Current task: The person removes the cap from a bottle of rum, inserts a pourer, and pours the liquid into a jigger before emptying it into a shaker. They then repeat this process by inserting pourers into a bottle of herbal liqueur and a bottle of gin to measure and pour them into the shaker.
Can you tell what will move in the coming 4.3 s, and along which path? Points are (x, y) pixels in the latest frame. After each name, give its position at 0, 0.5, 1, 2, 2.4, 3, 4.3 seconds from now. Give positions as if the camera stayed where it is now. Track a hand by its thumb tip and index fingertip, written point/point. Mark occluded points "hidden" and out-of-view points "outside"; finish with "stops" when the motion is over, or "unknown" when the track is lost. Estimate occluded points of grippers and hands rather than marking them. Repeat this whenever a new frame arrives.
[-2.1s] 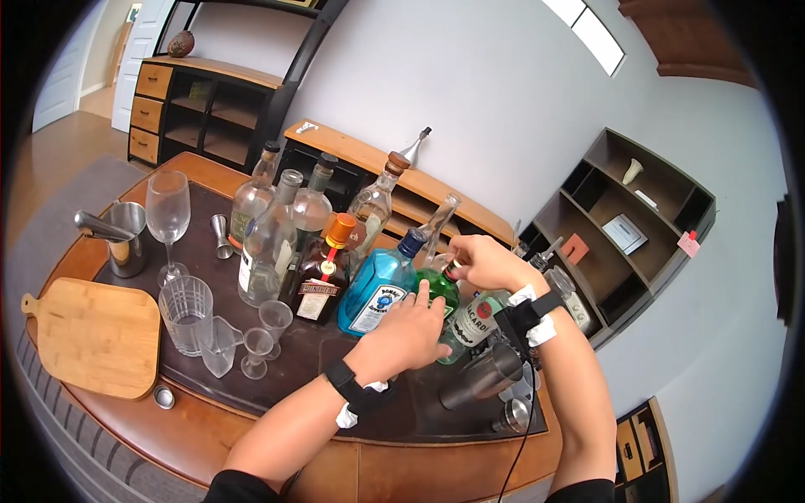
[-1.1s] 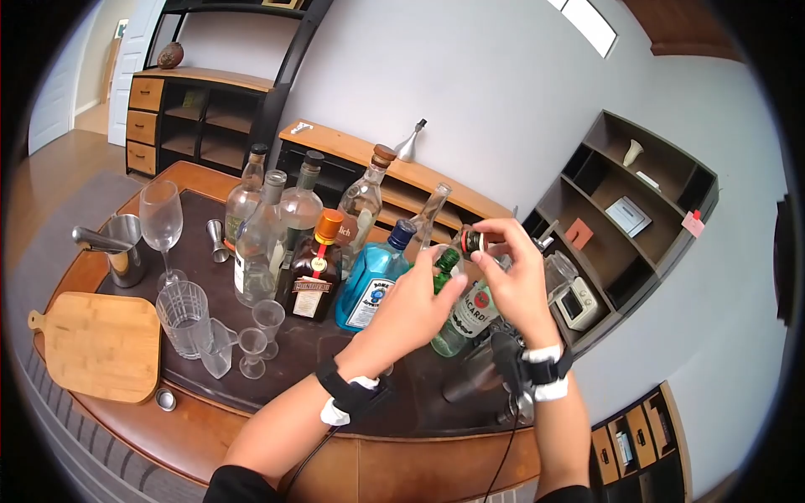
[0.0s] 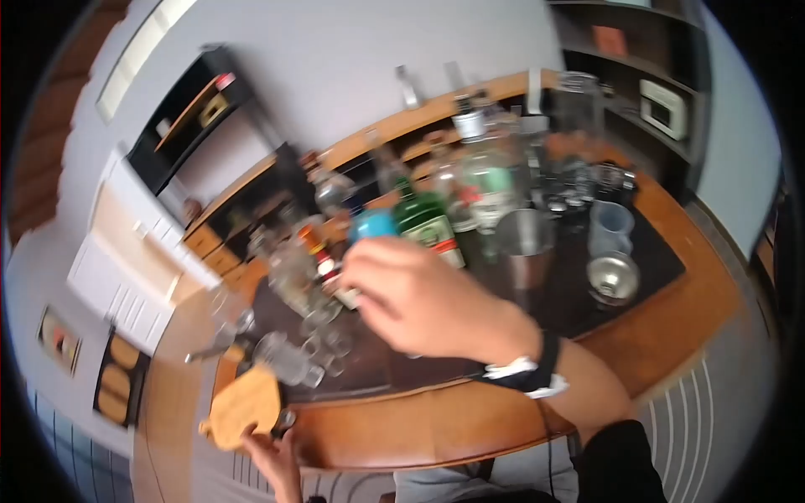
metal pourer with black stopper: hidden hidden hidden hidden (581, 190) (585, 159) (365, 259)
left hand: (285, 430)/(261, 424) (266, 268)/(293, 290) (274, 248)/(273, 238) (326, 251)/(323, 246) (332, 252)/(328, 247) (347, 253)/(344, 243) (363, 270)/(358, 243)
right hand: (364, 299)/(354, 287) (484, 162)/(484, 158) (574, 176)/(582, 168) (587, 169)/(589, 169) (588, 204)/(586, 194) (591, 158)/(587, 146) (378, 259)/(384, 257)

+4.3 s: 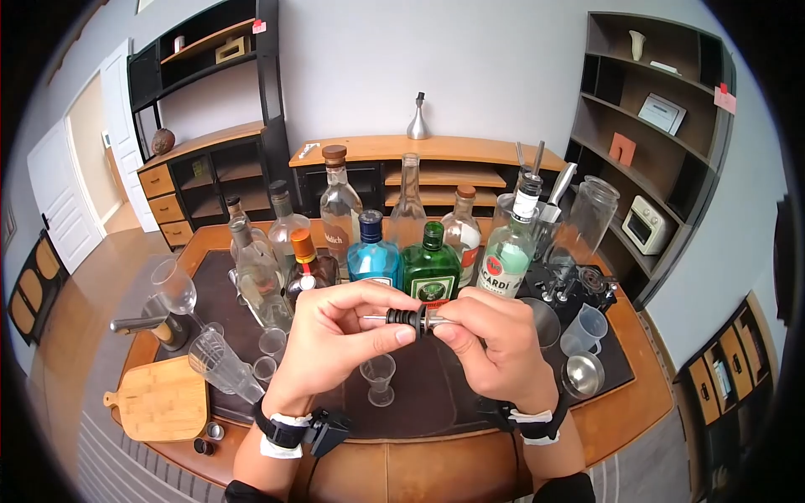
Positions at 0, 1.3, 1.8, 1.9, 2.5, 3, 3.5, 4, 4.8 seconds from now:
green Jägermeister bottle: (430, 273) (430, 273) (430, 273) (430, 273) (430, 273) (430, 273) (430, 273) (430, 273) (426, 295)
metal pourer with black stopper: (416, 321) (417, 310) (437, 204) (433, 207) (434, 210) (429, 217) (429, 220) (431, 217) (445, 223)
left hand: (409, 333)/(411, 298) (412, 320)/(410, 291) (368, 278)/(358, 246) (363, 281)/(356, 261) (320, 260)/(332, 285) (321, 268)/(328, 257) (335, 274)/(334, 268) (348, 288)/(343, 309) (350, 314)/(348, 291)
right hand: (435, 328)/(442, 327) (431, 319)/(439, 318) (452, 193)/(458, 196) (445, 195)/(451, 198) (439, 194)/(444, 199) (433, 212)/(441, 214) (429, 222)/(440, 220) (437, 182)/(459, 137) (420, 297)/(454, 267)

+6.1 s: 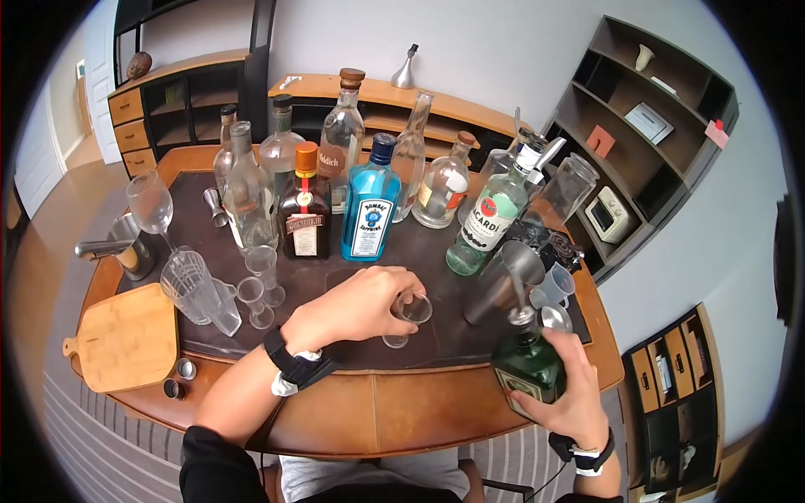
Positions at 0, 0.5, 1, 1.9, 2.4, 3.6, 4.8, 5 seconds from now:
green Jägermeister bottle: (528, 368) (520, 376) (526, 378) (532, 370) (534, 368) (414, 271) (430, 212) (430, 212)
metal pourer with black stopper: (521, 306) (467, 340) (465, 348) (467, 343) (470, 338) (452, 208) (457, 152) (457, 152)
clear plastic jigger: (406, 319) (417, 323) (418, 334) (419, 336) (418, 330) (352, 265) (358, 285) (366, 270)
left hand: (411, 329)/(417, 295) (417, 335)/(430, 302) (413, 347)/(436, 312) (411, 347)/(434, 313) (415, 343)/(436, 308) (352, 261)/(348, 216) (366, 278)/(356, 244) (378, 269)/(374, 231)
right hand: (519, 394)/(543, 330) (537, 402)/(517, 350) (551, 405)/(518, 355) (560, 398)/(525, 347) (558, 395)/(527, 344) (398, 288)/(445, 234) (469, 201)/(484, 166) (529, 250)/(565, 223)

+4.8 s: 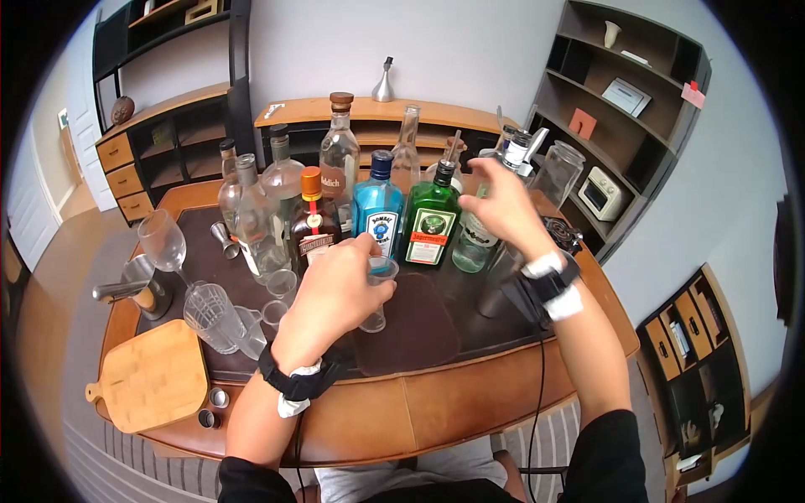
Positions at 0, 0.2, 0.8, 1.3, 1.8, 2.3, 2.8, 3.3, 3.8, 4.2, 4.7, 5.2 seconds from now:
clear plastic jigger: (377, 293) (384, 279) (439, 274) (481, 250) (504, 217) (551, 181) (505, 253) (430, 305) (400, 317) stops
left hand: (385, 285)/(370, 255) (395, 275)/(386, 241) (448, 253)/(444, 222) (502, 240)/(488, 213) (522, 232)/(511, 197) (564, 206)/(556, 169) (511, 262)/(514, 237) (439, 306)/(425, 273) (417, 328)/(397, 300) (418, 243)/(391, 197) (405, 241)/(386, 196) (405, 239)/(385, 194)
right hand: (468, 201)/(476, 167) (529, 237)/(558, 208) (493, 297)/(517, 249) (492, 297)/(517, 248) unknown

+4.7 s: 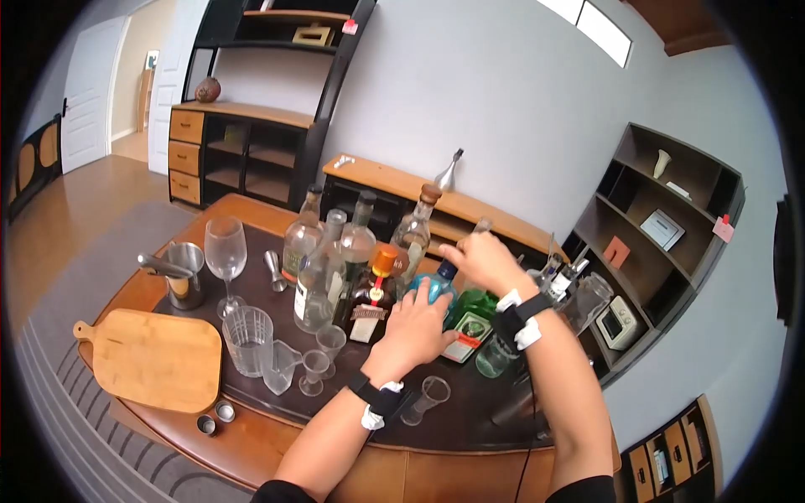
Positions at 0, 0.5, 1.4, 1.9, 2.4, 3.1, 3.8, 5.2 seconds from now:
blue gin bottle cap: (447, 268) (449, 265) (489, 286) (256, 452) (226, 433) stops
metal pourer with black stopper: hidden hidden hidden hidden hidden hidden (552, 357) (457, 251)
left hand: (452, 337)/(447, 294) (452, 335)/(446, 292) (494, 293)/(486, 275) (279, 459)/(268, 442) (231, 448)/(196, 422) (262, 437)/(252, 426) (466, 297)/(467, 285) (450, 342)/(443, 307)
right hand: (442, 249)/(464, 260) (444, 268)/(448, 259) (482, 301)/(499, 287) (469, 498)/(471, 486) (470, 494)/(471, 490) (470, 494)/(468, 489) (555, 355)/(559, 351) (461, 236)/(464, 239)

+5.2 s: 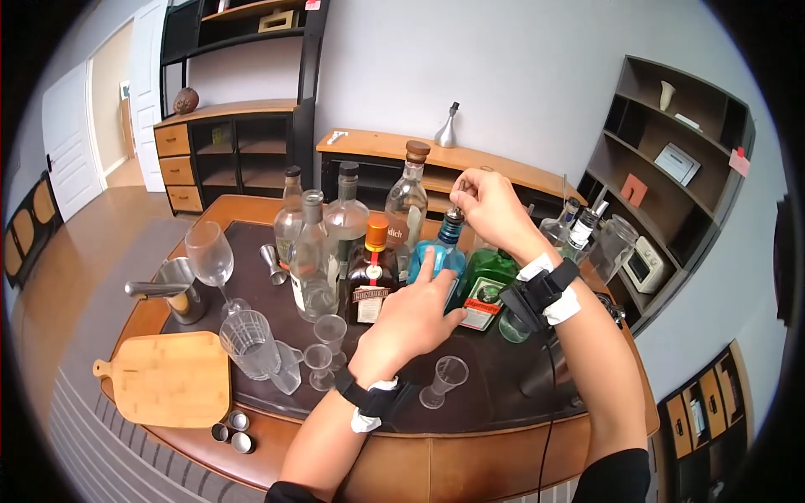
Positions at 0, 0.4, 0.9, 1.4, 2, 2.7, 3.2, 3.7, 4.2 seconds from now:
clear plastic jigger: (443, 381) (443, 381) (443, 381) (443, 381) (443, 381) (464, 390) (470, 384) stops
blue Bombay Sapphire gin bottle: (435, 265) (435, 268) (434, 286) (456, 258) (544, 320) (573, 427) (580, 416) (586, 415) (574, 418)
metal pourer with black stopper: (455, 210) (456, 213) (456, 211) (497, 157) (601, 154) (522, 391) (512, 394) (516, 394) (518, 376)
left hand: (460, 316)/(449, 276) (460, 319)/(446, 284) (436, 266)/(420, 235) (487, 282)/(431, 202) (545, 319)/(519, 229) (467, 399)/(470, 363) (464, 399)/(480, 370) (465, 403)/(484, 375) (482, 393)/(488, 357)
right hand: (456, 193)/(461, 195) (449, 213)/(455, 209) (436, 244)/(449, 229) (464, 204)/(470, 191) (515, 399)/(618, 263) (576, 465)/(599, 396) (598, 450)/(589, 388) (605, 449)/(594, 388) (577, 456)/(597, 379)

